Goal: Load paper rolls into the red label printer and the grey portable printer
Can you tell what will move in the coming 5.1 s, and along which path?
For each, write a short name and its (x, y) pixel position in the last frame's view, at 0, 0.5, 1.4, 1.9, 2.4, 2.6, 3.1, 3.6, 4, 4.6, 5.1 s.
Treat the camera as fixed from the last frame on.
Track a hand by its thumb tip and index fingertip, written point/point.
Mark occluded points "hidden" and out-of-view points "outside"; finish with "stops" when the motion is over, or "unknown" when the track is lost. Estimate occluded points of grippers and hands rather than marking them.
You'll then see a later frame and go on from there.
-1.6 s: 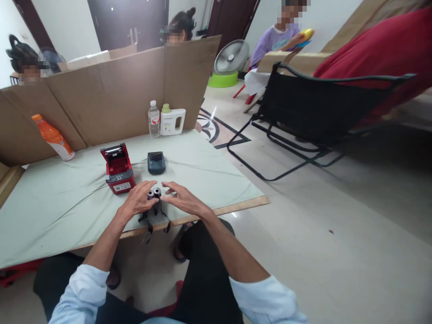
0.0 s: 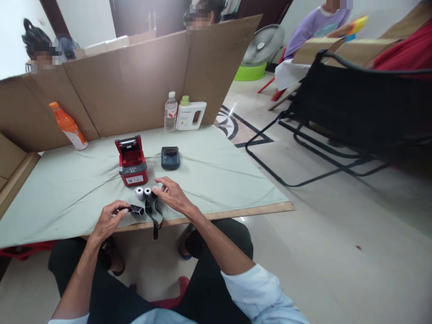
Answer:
wide black-printed paper roll: (137, 211) (121, 199) (118, 187) (118, 190) (108, 182) (117, 164) (126, 158) (126, 159) (126, 159) (126, 160) hidden
left hand: (128, 210)/(130, 209) (121, 193)/(125, 199) (126, 194)/(129, 192) (123, 200)/(125, 204) (115, 187)/(121, 185) (117, 166)/(125, 162) (125, 165)/(132, 160) (125, 164)/(132, 164) (116, 149)/(120, 141) (126, 160)/(130, 163) (117, 158)/(124, 151)
right hand: (153, 189)/(151, 181) (129, 196)/(131, 201) (126, 190)/(126, 186) (130, 185)/(133, 190) (131, 184)/(128, 188) (132, 175)/(125, 175) (136, 171)/(134, 174) (133, 172)/(132, 174) (132, 172)/(132, 174) (134, 175)/(133, 175) (135, 178)/(133, 175)

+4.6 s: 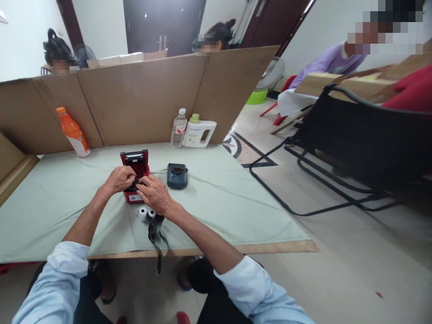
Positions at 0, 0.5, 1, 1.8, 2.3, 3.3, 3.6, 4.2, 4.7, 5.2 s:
red label printer: (136, 179) (136, 182) (136, 182) (137, 182) (136, 182) (137, 183) (138, 183) (138, 183) (105, 180) (80, 188)
left hand: (131, 173)/(134, 177) (121, 170)/(130, 163) (130, 197)/(133, 180) (130, 196)/(133, 180) (133, 196)/(131, 180) (133, 197)/(131, 180) (134, 198)/(132, 182) (136, 199)/(129, 176) (103, 195)/(95, 174) (80, 201)/(65, 185)
right hand: (138, 190)/(137, 190) (139, 194)/(136, 191) (139, 195)/(136, 192) (152, 184)/(148, 176) (152, 184)/(148, 184) (150, 187)/(146, 188) (150, 187)/(146, 187) (150, 186)/(144, 185) (116, 186)/(113, 184) unknown

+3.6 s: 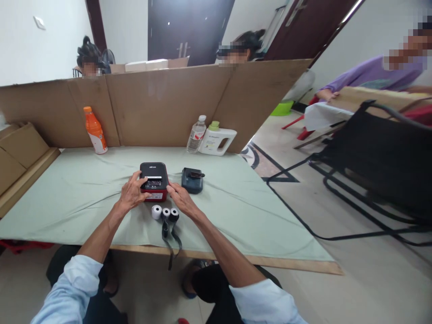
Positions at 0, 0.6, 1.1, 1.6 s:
red label printer: (154, 181) (154, 181) (123, 175) (99, 180)
left hand: (150, 195)/(149, 180) (151, 197)/(146, 174) (121, 189)/(114, 168) (99, 191)/(86, 175)
right hand: (167, 186)/(162, 186) (167, 185)/(160, 183) (135, 181)/(132, 179) unknown

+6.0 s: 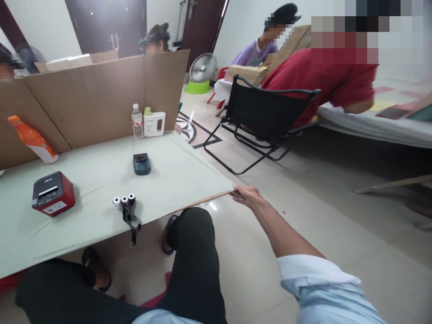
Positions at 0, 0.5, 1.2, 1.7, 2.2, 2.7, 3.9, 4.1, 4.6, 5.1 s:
grey portable printer: (142, 164) (142, 164) (143, 165) (129, 169) (116, 182) stops
right hand: (229, 185)/(234, 187) (179, 164)/(181, 162) (144, 171)/(150, 165) (132, 177)/(133, 170) (123, 190)/(123, 179) (122, 191)/(121, 179) (126, 188)/(118, 187) (125, 188)/(118, 186) (126, 188)/(121, 184) (123, 190)/(122, 177)

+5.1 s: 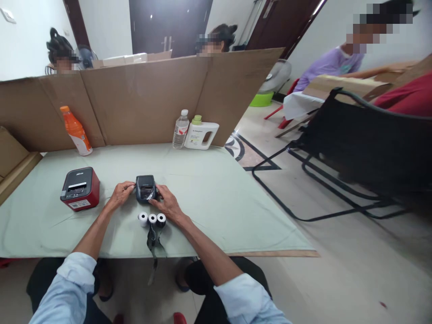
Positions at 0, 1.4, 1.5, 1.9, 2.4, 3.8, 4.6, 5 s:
small black-printed paper roll: hidden hidden hidden hidden hidden (144, 183) (151, 167) (180, 203)
left hand: (135, 186)/(138, 186) (137, 185)/(137, 176) (137, 186)/(137, 176) (135, 186)/(137, 176) (135, 186)/(136, 175) (137, 178)/(140, 173) (143, 170)/(148, 172) (171, 199)/(175, 203)
right hand: (150, 199)/(151, 184) (148, 199)/(150, 184) (148, 199)/(150, 184) (148, 199)/(150, 184) (148, 198)/(150, 183) (152, 190)/(146, 186) (158, 165)/(154, 168) (189, 223)/(188, 213)

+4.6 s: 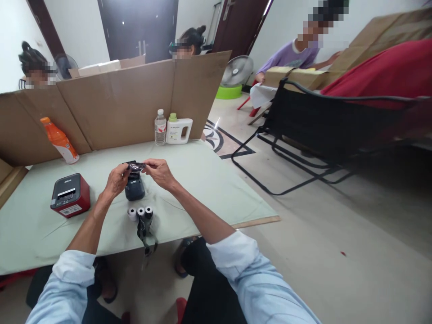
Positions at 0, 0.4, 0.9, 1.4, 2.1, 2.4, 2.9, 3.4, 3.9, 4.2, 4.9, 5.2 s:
white paper roll with dark tail: (133, 214) (133, 214) (133, 214) (132, 213) (124, 191) (132, 175) (133, 179) stops
small black-printed paper roll: (135, 167) (164, 196) (163, 210) (157, 210) stops
left hand: (129, 171)/(133, 172) (157, 194)/(161, 197) (163, 212)/(165, 212) (127, 213)/(136, 204) (116, 195)/(124, 188) (127, 179)/(130, 173) (126, 182)/(131, 178) stops
right hand: (140, 164)/(138, 167) (173, 212)/(171, 203) (172, 249)/(167, 220) (176, 234)/(172, 215) (141, 198)/(138, 193) (134, 184)/(136, 182) (140, 192)/(139, 187) (142, 191)/(140, 186) (142, 191)/(140, 187) (141, 194)/(139, 189) stops

